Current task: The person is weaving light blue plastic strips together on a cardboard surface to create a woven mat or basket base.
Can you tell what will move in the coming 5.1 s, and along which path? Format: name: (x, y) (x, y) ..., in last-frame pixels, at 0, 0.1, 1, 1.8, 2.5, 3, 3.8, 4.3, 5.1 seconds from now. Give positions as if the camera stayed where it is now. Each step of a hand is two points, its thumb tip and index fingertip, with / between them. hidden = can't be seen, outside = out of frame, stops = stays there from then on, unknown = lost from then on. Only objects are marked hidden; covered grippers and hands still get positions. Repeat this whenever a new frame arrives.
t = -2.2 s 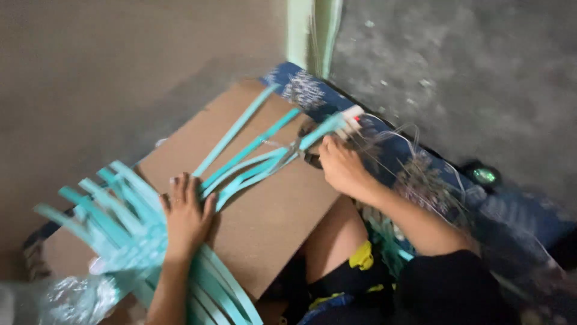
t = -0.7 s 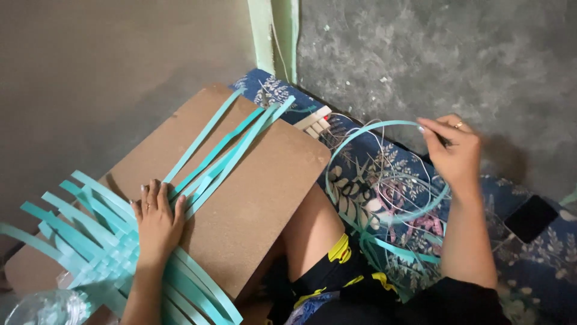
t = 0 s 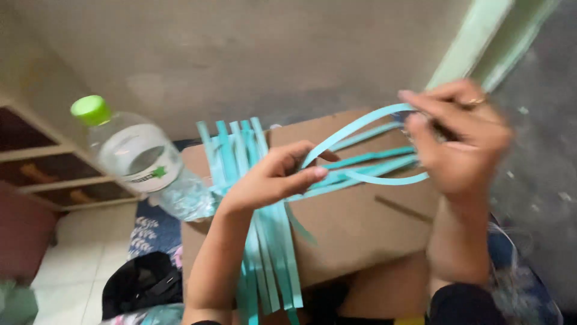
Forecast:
light blue plastic strip: (374, 115) (361, 110) (346, 233) (320, 258) (318, 264) (317, 265) (315, 258) (318, 255) (319, 249)
left hand: (322, 172)/(332, 162) (278, 153)/(283, 156) (290, 156)/(292, 156) (297, 176)/(298, 174) (299, 189)/(300, 184) (299, 198)/(296, 190) (295, 195)/(292, 189) (295, 194)/(291, 189) (294, 189)/(297, 173)
right hand: (415, 110)/(408, 93) (422, 104)/(418, 83) (299, 200)/(294, 192) (307, 219)/(302, 212) (303, 234)/(296, 231) (302, 234)/(295, 232) (305, 219)/(298, 213) (302, 213)/(301, 208) (302, 208)/(299, 197)

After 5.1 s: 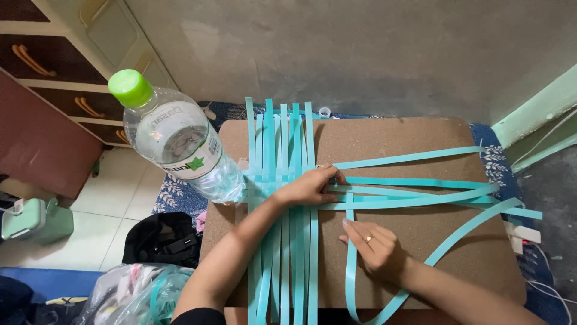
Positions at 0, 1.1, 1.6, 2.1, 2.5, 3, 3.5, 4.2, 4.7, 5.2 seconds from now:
light blue plastic strip: (351, 289) (350, 281) (350, 276) (363, 268) (349, 259) (358, 252) (344, 235) (340, 231) (328, 229) (321, 224)
left hand: (335, 201)/(343, 183) (336, 198)/(343, 183) (338, 194)/(344, 173) (339, 190)/(339, 166) (340, 191)/(341, 164) (347, 199)/(345, 165) (340, 191)/(340, 165) (320, 159)/(322, 146) (319, 179)/(328, 157) (308, 172)/(322, 146)
right hand: (343, 235)/(343, 224) (342, 232)/(340, 219) (342, 229)/(339, 217) (357, 215)/(355, 209) (346, 225)/(347, 211) (362, 216)/(356, 215) (341, 254)/(343, 251) (352, 229)/(341, 221) (337, 233)/(324, 222) (316, 245)/(317, 246)

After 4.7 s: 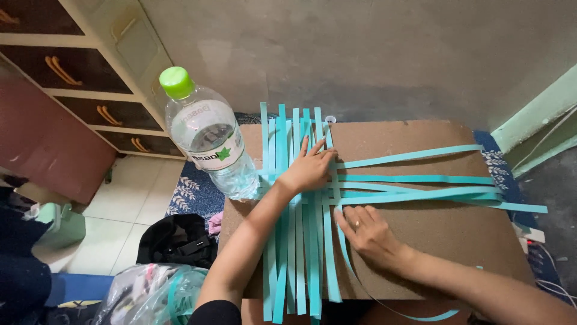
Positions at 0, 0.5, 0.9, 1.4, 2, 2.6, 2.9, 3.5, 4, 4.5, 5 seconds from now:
light blue plastic strip: (340, 221) (333, 216) (332, 212) (332, 211) (330, 213) (334, 233) (331, 232) (333, 239) (328, 227) (328, 223) (367, 248)
left hand: (329, 176)/(337, 156) (319, 169)/(331, 145) (332, 172)/(332, 142) (333, 175)/(332, 143) (333, 179)/(334, 151) outside outside outside outside outside outside
right hand: (349, 223)/(336, 212) (329, 235)/(330, 235) (341, 228)/(332, 227) (339, 237)/(331, 230) (331, 235)/(326, 233) (465, 270)/(468, 262) (523, 324)/(525, 319) outside outside outside outside

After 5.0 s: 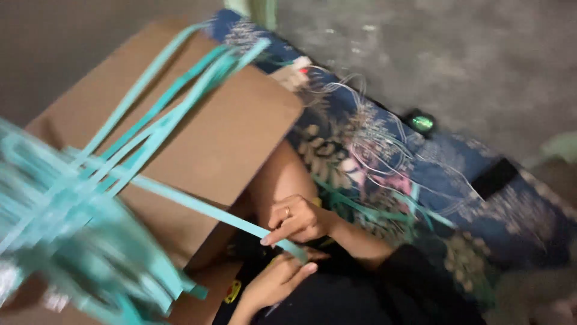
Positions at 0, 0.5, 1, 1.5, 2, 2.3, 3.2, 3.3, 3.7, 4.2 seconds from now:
black-handled scissors: (336, 144) (347, 147) (347, 147) (347, 147) (347, 147) (347, 147) hidden hidden hidden hidden
light blue plastic strip: (171, 194) (153, 201) (135, 207) (117, 213) stops
darker teal plastic strip: hidden hidden hidden (397, 220) (306, 201) (297, 231) (180, 293) (171, 293) (141, 207) (115, 225)
long teal plastic strip: hidden (540, 173) (420, 227) (419, 207) (419, 207) (419, 207) (369, 116) (362, 115) (348, 87) (332, 54)
left hand: (316, 263)/(326, 256) (307, 237)/(314, 223) (312, 258)/(320, 246) (315, 266)/(323, 253) (328, 242)/(323, 211) (266, 214)/(277, 209) (145, 261)/(172, 244) (130, 247)/(161, 231) (128, 157)/(142, 154) (105, 149)/(124, 138)
right hand: (286, 234)/(267, 238) outside (417, 188)/(413, 186) (437, 157)/(434, 151) (371, 197)/(366, 197) (338, 191)/(336, 201) (361, 112)/(362, 126) (355, 109)/(359, 129) unknown

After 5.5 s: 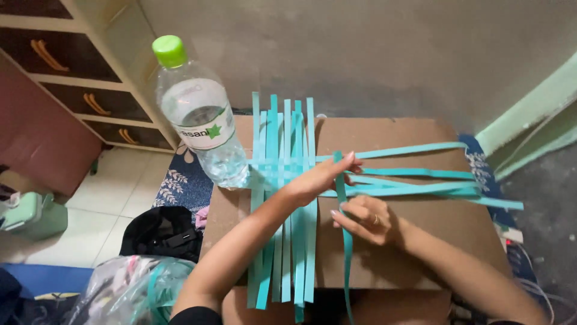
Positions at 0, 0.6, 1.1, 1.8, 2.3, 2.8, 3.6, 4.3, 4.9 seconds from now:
darker teal plastic strip: (347, 237) (355, 243) (359, 231) (356, 216) (353, 225) (358, 217) (360, 225) (361, 227) (354, 213)
left hand: (351, 156)/(357, 165) (329, 173)/(330, 175) (332, 178)/(336, 168) (343, 164)/(343, 161) (343, 165)/(346, 165) (330, 153)/(330, 148) (336, 161)/(334, 155) (334, 152)/(333, 148) (331, 145)/(331, 142)
right hand: (340, 222)/(334, 216) (343, 242)/(346, 229) (344, 219)/(345, 209) (349, 209)/(345, 200) (348, 216)/(338, 209) (356, 194)/(346, 187) (355, 199)/(349, 197) (343, 204)/(341, 191) (344, 209)/(350, 202)

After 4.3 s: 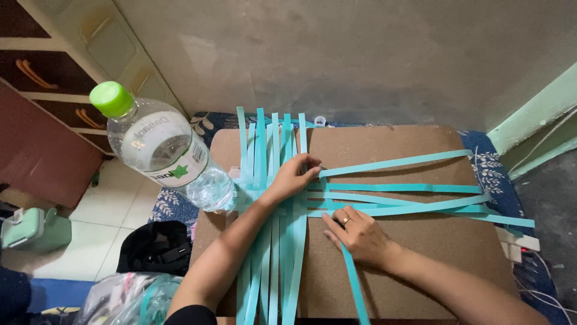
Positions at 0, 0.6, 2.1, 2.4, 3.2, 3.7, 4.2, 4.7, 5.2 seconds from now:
darker teal plastic strip: (346, 253) (338, 238) (307, 238) (305, 239) (304, 239) (305, 242) (303, 242) (307, 238) (309, 236)
left hand: (319, 168)/(319, 163) (315, 161)/(317, 157) (316, 201)/(320, 159) (310, 211)/(320, 161) (310, 214)/(307, 159) (305, 223)/(307, 160) (297, 226)/(308, 160) stops
right hand: (326, 229)/(323, 216) (326, 237)/(331, 229) (312, 275)/(306, 249) (311, 278)/(304, 249) (309, 270)/(303, 249) (309, 267)/(306, 251) (309, 269)/(301, 251) (321, 237)/(311, 224) (318, 221)/(318, 215)

